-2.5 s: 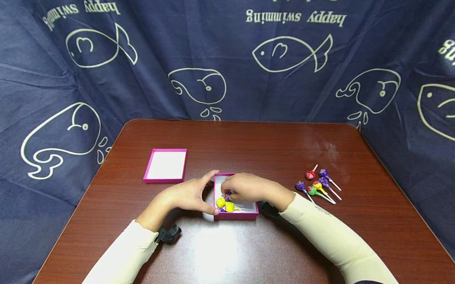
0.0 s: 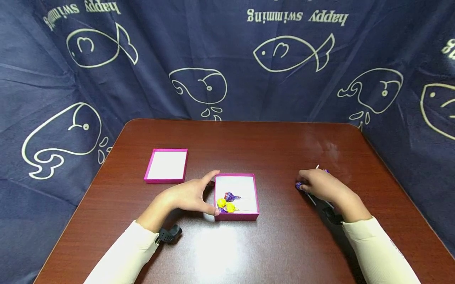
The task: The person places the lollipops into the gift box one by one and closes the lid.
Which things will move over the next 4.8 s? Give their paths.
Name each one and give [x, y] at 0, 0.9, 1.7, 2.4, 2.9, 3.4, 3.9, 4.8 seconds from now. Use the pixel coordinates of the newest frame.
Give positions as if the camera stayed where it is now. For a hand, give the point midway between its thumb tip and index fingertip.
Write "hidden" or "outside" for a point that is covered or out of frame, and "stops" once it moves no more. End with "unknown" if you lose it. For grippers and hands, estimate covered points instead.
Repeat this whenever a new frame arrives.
purple lollipop: [301, 186] [258, 174] [226, 187] [222, 192] stops
right hand: [304, 187] [261, 176] [230, 188] [229, 192] [228, 192] [241, 180] [295, 168] [312, 177]

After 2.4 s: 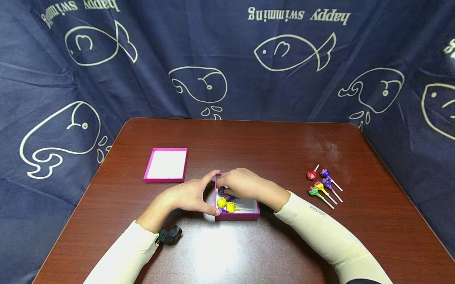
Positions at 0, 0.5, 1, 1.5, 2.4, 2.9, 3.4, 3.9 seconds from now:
red lollipop: [312, 174] [312, 174] [312, 174] [311, 174] [310, 174] [306, 173] [294, 170] [272, 167]
right hand: [229, 192] [229, 191] [241, 180] [295, 167] [313, 177] [309, 176] [297, 173] [275, 171]

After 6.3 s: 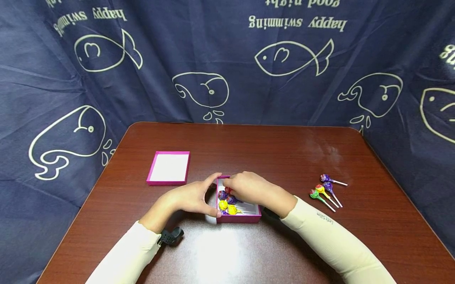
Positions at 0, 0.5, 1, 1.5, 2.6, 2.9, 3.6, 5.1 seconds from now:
purple lollipop: [326, 178] [326, 178] [326, 178] hidden [325, 177] [325, 178] [326, 177] [309, 167]
right hand: [234, 192] [235, 193] [239, 185] [283, 161] [329, 171] [332, 174] [328, 178] [311, 170]

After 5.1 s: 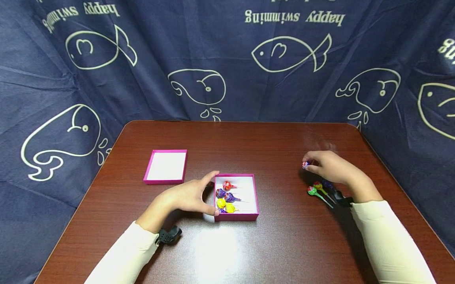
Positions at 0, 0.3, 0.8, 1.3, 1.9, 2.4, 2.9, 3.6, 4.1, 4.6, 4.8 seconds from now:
purple lollipop: [307, 164] [302, 164] [291, 163] [270, 165] [244, 174] [231, 185] [227, 190] stops
right hand: [309, 167] [304, 166] [292, 165] [272, 168] [246, 178] [234, 188] [231, 193] [231, 193] [231, 191] [241, 180] [254, 174]

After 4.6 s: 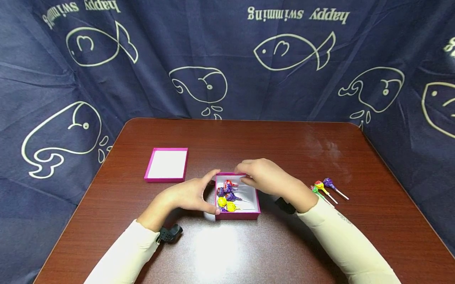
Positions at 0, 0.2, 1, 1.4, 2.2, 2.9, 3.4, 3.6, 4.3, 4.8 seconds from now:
purple lollipop: [329, 183] [329, 183] [329, 183] [327, 182] [327, 182] [294, 168] [256, 175] [245, 179] [230, 199] [227, 204]
right hand: [242, 180] [255, 173] [321, 171] [329, 178] [330, 182] [296, 171] [260, 177] [250, 182] [233, 202] [232, 207]

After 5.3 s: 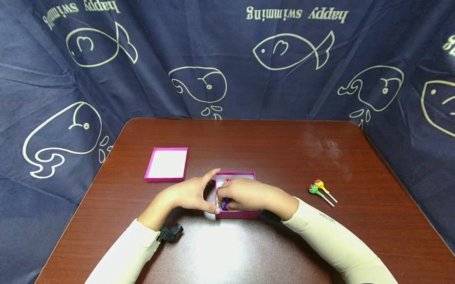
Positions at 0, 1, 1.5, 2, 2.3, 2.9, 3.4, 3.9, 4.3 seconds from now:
yellow and red lollipop: [319, 184] [319, 184] [319, 184] [319, 184] [318, 184] [318, 184] [313, 174] [277, 169] [252, 173]
right hand: [230, 207] [258, 180] [296, 172] [317, 176] [321, 181] [322, 184] [315, 175] [280, 172] [256, 177]

